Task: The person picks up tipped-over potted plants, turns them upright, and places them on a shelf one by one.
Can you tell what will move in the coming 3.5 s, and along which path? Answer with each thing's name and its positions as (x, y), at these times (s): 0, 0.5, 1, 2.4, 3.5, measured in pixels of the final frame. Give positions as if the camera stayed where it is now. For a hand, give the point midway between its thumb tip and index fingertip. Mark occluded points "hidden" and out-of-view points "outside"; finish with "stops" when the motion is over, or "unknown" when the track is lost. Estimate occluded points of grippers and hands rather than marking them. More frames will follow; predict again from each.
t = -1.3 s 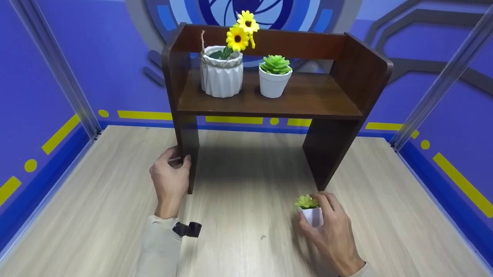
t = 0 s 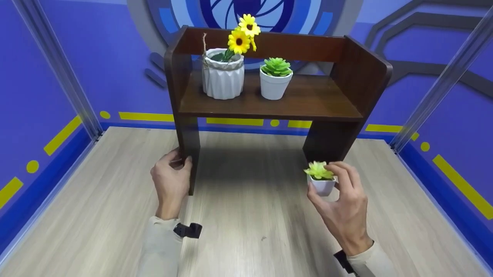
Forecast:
yellow-green succulent in small white pot: (321, 180) (323, 167) (328, 154) (334, 116) (330, 90)
right hand: (320, 178) (322, 166) (326, 154) (332, 116) (329, 89)

